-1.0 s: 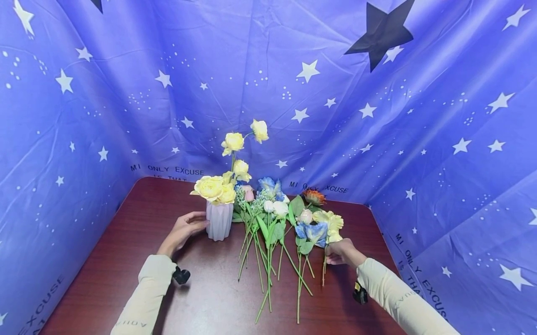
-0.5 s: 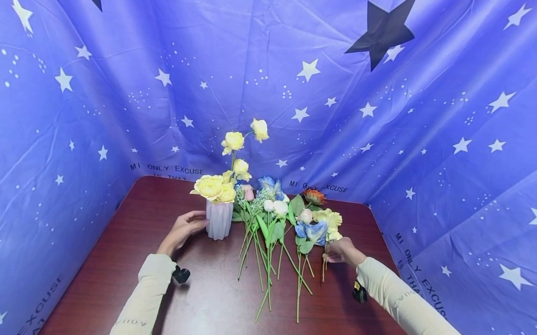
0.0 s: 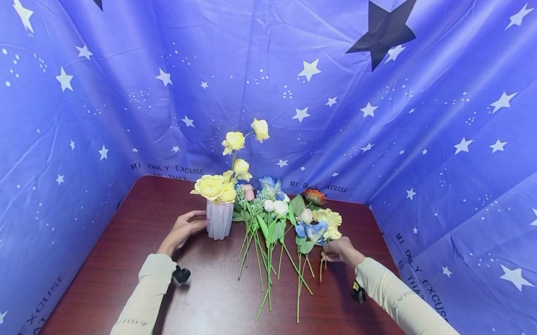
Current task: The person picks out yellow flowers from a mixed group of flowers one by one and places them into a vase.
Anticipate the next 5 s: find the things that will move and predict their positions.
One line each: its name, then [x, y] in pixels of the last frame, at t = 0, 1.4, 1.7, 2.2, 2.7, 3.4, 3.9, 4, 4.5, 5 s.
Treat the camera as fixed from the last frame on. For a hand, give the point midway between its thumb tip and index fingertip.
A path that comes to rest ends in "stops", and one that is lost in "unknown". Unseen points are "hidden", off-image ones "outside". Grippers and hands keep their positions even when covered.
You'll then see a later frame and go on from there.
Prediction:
large ruffled yellow flower: [330, 223] [329, 213] [329, 213] [330, 215] [330, 215] [326, 212] [332, 221] stops
right hand: [333, 252] [328, 249] [328, 248] [326, 247] stops

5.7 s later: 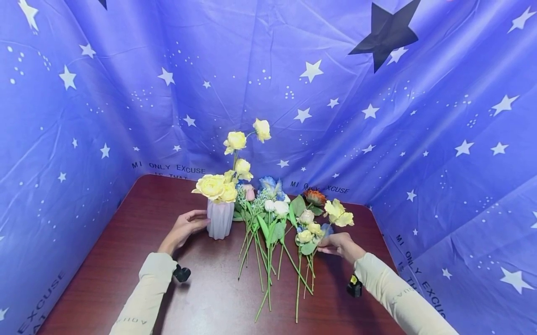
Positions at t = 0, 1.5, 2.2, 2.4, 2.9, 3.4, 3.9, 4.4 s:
large ruffled yellow flower: [337, 215] [324, 170] [322, 146] [318, 143] [301, 138] [287, 142] [271, 146] [266, 145]
right hand: [326, 246] [325, 207] [315, 186] [311, 183] [296, 176] [278, 177] [258, 180] [251, 178]

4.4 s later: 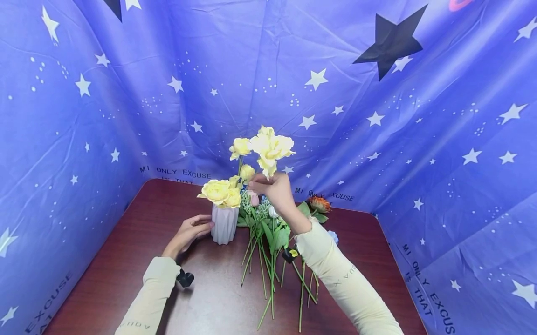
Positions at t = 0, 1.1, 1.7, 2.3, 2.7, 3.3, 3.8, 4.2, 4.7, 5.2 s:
large ruffled yellow flower: [271, 151] [255, 164] [252, 167] [254, 165] [250, 170] [247, 176] [245, 177] [243, 180] stops
right hand: [256, 183] [249, 195] [251, 193] [252, 181] [251, 187] [252, 194] [249, 189] [252, 196] [269, 202] [267, 203]

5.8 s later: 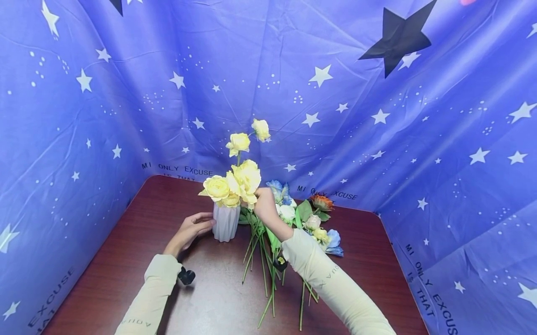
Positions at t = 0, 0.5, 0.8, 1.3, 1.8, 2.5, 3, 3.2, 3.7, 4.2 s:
right hand: [254, 201] [261, 202] [264, 197] [283, 191] [305, 202] [321, 230] [324, 249] [323, 253] [320, 260] [324, 264]

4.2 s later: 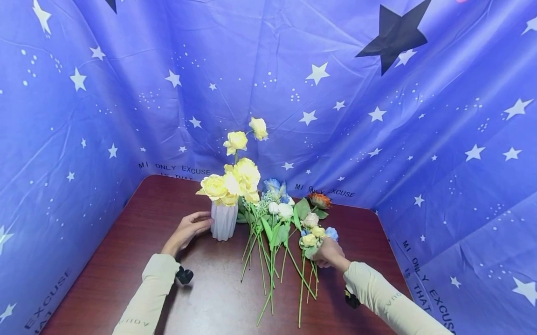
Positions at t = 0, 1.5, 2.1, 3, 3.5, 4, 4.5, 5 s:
yellow rose stem with two blooms: [313, 237] [313, 236] [312, 236] [313, 234] [313, 227] [310, 211] [308, 193] [314, 183]

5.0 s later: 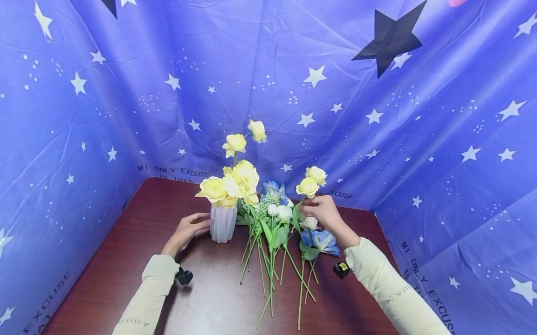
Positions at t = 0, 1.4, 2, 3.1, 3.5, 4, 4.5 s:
yellow rose stem with two blooms: [311, 183] [286, 174] [271, 168] [259, 168] [257, 170] [253, 171] [253, 173]
right hand: [307, 207] [271, 192] [261, 190] [259, 192] [251, 189] [248, 192] [247, 192]

